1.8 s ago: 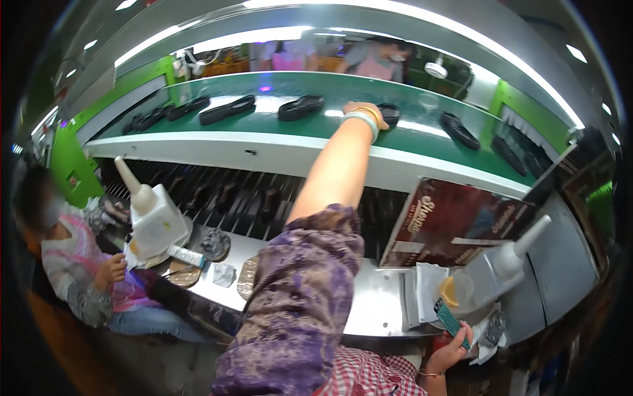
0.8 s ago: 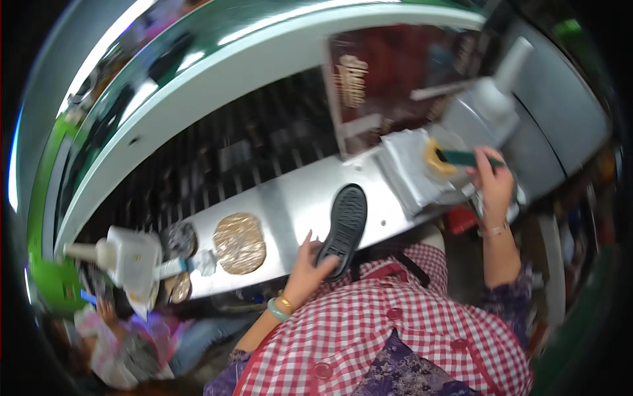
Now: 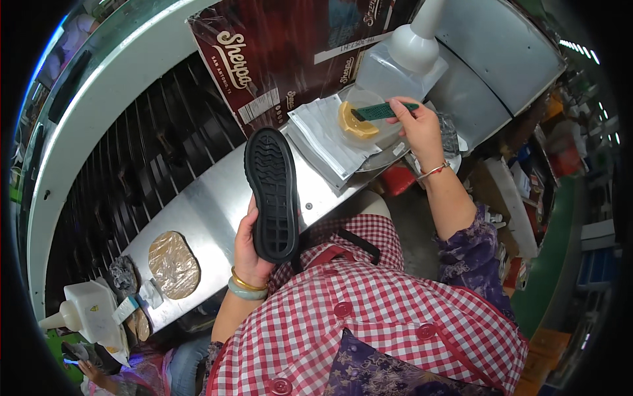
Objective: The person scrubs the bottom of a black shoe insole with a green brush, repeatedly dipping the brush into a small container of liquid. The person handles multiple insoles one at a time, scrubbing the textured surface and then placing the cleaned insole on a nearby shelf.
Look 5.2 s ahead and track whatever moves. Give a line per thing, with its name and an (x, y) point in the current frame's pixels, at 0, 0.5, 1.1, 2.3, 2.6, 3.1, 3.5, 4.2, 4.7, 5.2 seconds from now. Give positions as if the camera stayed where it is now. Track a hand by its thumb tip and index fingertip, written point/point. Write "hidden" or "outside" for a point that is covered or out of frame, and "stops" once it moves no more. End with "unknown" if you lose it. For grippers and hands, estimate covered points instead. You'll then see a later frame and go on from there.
green brush: (382, 111) (325, 175) (294, 236) (308, 234) (376, 136) (385, 118) (349, 156) (279, 236) (270, 258) (232, 251)
black shoe sole: (272, 195) (278, 201) (271, 201) (284, 254) (232, 201) (261, 228) (263, 205) (261, 206) (279, 221) (246, 247)
left hand: (251, 209)/(266, 188) (233, 215)/(275, 196) (224, 217)/(272, 194) (225, 208)/(290, 229) (208, 228)/(222, 200) (228, 248)/(262, 239) (233, 235)/(271, 218) (226, 239)/(264, 218) (229, 231)/(275, 224) (216, 229)/(249, 236)
right hand: (392, 103)/(388, 103) (349, 151)/(335, 155) (305, 223)/(298, 222) (306, 219)/(307, 224) (401, 119)/(386, 121) (395, 109)/(389, 108) (376, 135)/(359, 139) (290, 226)/(278, 223) (275, 240)/(267, 245) (228, 242)/(229, 245)

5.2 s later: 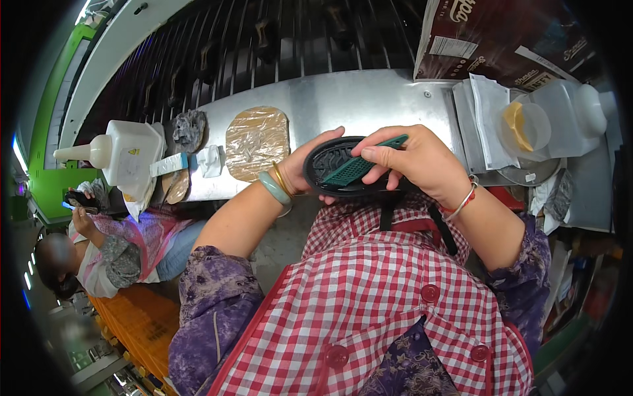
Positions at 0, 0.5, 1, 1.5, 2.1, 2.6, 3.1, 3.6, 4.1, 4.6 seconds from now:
green brush: (362, 163) (409, 152) (440, 136) (452, 157) (452, 155) (448, 127) (399, 129) (406, 138) (435, 132) (438, 134)
black shoe sole: (358, 166) (367, 163) (369, 151) (359, 111) (339, 150) (370, 169) (361, 172) (349, 170) (376, 172) (398, 173)
left hand: (338, 131)/(367, 158) (342, 118)/(357, 159) (322, 128)/(364, 142) (363, 165)/(350, 114) (385, 186)/(379, 136) (326, 150)/(383, 158) (314, 159)/(371, 161) (301, 162)/(351, 160) (326, 160)/(383, 163) (389, 200)/(391, 163)
right hand: (367, 152)/(360, 155) (412, 138)/(408, 142) (456, 127)/(444, 121) (458, 150)/(454, 141) (459, 149)/(451, 149) (474, 130)/(459, 119) (411, 134)/(400, 125) (422, 134)/(413, 127) (444, 125)/(439, 123) (443, 128)/(440, 126)

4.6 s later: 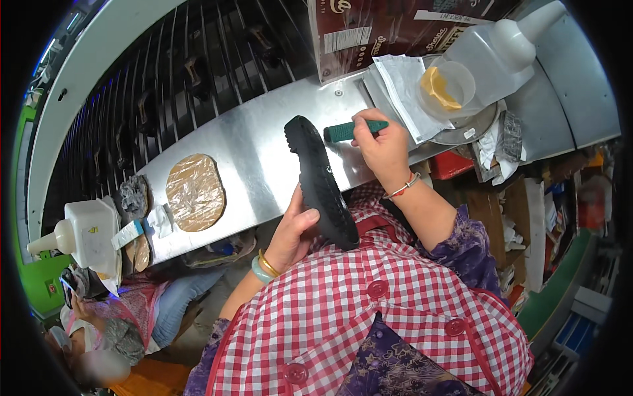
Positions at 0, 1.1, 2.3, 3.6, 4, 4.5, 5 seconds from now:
green brush: (352, 130) (456, 139) (467, 96) (367, 131) (352, 180) (343, 185) (363, 186)
black shoe sole: (320, 182) outside hidden hidden hidden hidden hidden
black shoe sole: hidden hidden (237, 46) (322, 144) (316, 135) (338, 194) (341, 204)
left hand: (316, 212)/(315, 174) outside (238, 155)/(215, 81) (262, 154)/(317, 137) (258, 148)/(314, 128) (286, 141)/(358, 163) (292, 137)/(353, 176)
right hand: (355, 122)/(352, 121) (475, 144)/(467, 135) (474, 94)/(471, 91) (390, 116)/(374, 115) (368, 172)/(357, 164) (342, 166)/(339, 172) (366, 168)/(364, 174)

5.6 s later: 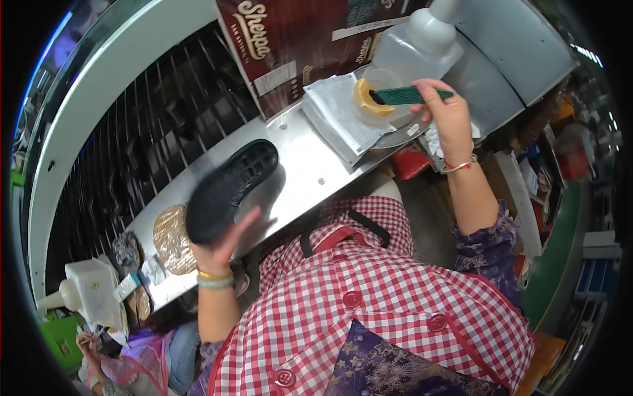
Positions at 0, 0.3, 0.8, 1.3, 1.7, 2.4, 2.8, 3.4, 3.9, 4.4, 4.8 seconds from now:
green brush: (408, 96) (398, 96) (325, 143) (298, 192) (294, 217) (297, 207) (288, 195) (304, 176) (308, 175) (332, 129) (264, 185)
black shoe sole: (231, 191) (260, 207) (274, 168) (275, 169) (295, 182) (298, 222) (280, 207) (224, 191) (213, 210) (235, 190) (270, 214)
left hand: (198, 206)/(219, 182) (231, 228)/(263, 214) (239, 197)/(279, 177) (238, 199)/(278, 179) (240, 197)/(288, 188) (251, 198)/(286, 212) (239, 191)/(279, 195) (246, 222)/(218, 187) (276, 222)/(225, 184) (216, 199)/(235, 180) (233, 218)/(263, 206)
right hand: (422, 85)/(413, 86) (408, 87)/(402, 89) (349, 121)/(331, 123) (311, 180)/(297, 178) (302, 201)/(290, 204) (293, 193)/(295, 199) (295, 174)/(288, 175) (308, 167)/(304, 163) (317, 159)/(310, 161) (345, 117)/(335, 121) (278, 179)/(267, 175)

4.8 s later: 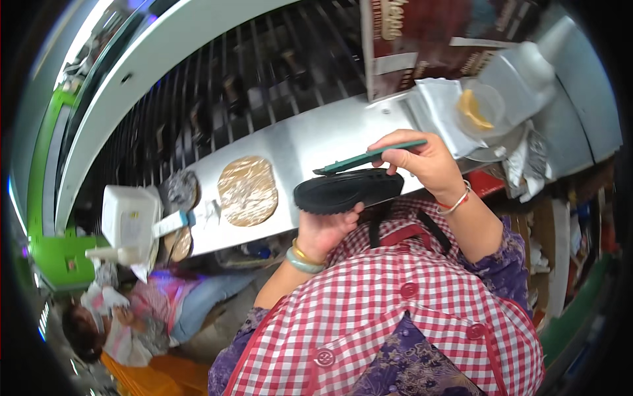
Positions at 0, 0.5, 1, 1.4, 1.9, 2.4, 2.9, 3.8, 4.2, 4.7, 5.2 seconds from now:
green brush: (368, 157) (356, 166) (396, 147) (400, 141) (407, 159) (478, 145) (486, 157) (505, 119) (499, 110) (493, 110) (444, 137)
black shoe sole: (348, 190) (336, 196) (326, 198) (364, 194) (373, 188) (413, 82) outside outside outside hidden hidden
black shoe sole: hidden hidden hidden hidden hidden outside outside (350, 166) (361, 169) (380, 154) (386, 154)
left hand: (313, 184)/(347, 179) (299, 187)/(335, 182) (291, 188)/(340, 185) (350, 202)/(353, 179) (368, 204)/(361, 176) (387, 140)/(383, 60) outside (353, 202)/(322, 164) (329, 175)/(355, 173) (355, 162)/(372, 145) (336, 152)/(384, 149)
right hand: (384, 155)/(372, 149) (366, 159)/(360, 156) (399, 143)/(395, 142) (404, 134)/(401, 134) (416, 149)/(412, 152) (500, 151)/(491, 143) (510, 163)/(499, 157) (522, 116)/(516, 115) (507, 106)/(504, 105) (503, 105)/(499, 105) (465, 125)/(449, 124)

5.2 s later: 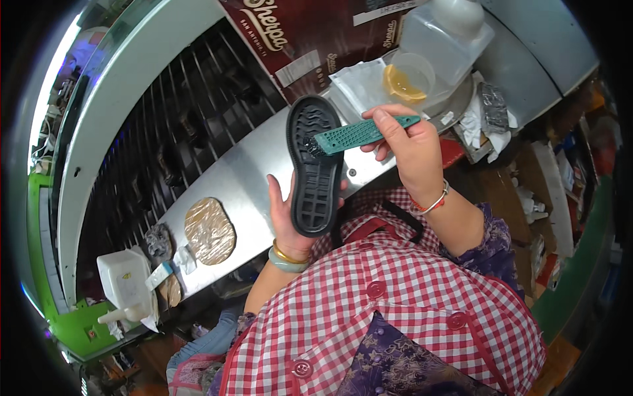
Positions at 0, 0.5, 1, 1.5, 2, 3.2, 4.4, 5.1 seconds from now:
green brush: (362, 134) (342, 184) (327, 199) (335, 202) (432, 86) (349, 131) (280, 214) (293, 159)
black shoe sole: (315, 165) (307, 159) (324, 201) (331, 221) (267, 159) (310, 167) (284, 216) (269, 198)
left hand: (268, 178)/(315, 159) (259, 177)/(309, 155) (277, 172)/(345, 177) (274, 171)/(341, 194) (243, 178)/(263, 152) (270, 202)/(310, 175) (255, 196)/(291, 199) (232, 200)/(269, 189)
right hand: (382, 113)/(366, 117) (354, 169)/(343, 169) (323, 183)/(323, 188) (330, 188)/(334, 192) (451, 74)/(440, 74) (367, 119)/(351, 116) (279, 203)/(278, 208) (292, 147)/(289, 148)

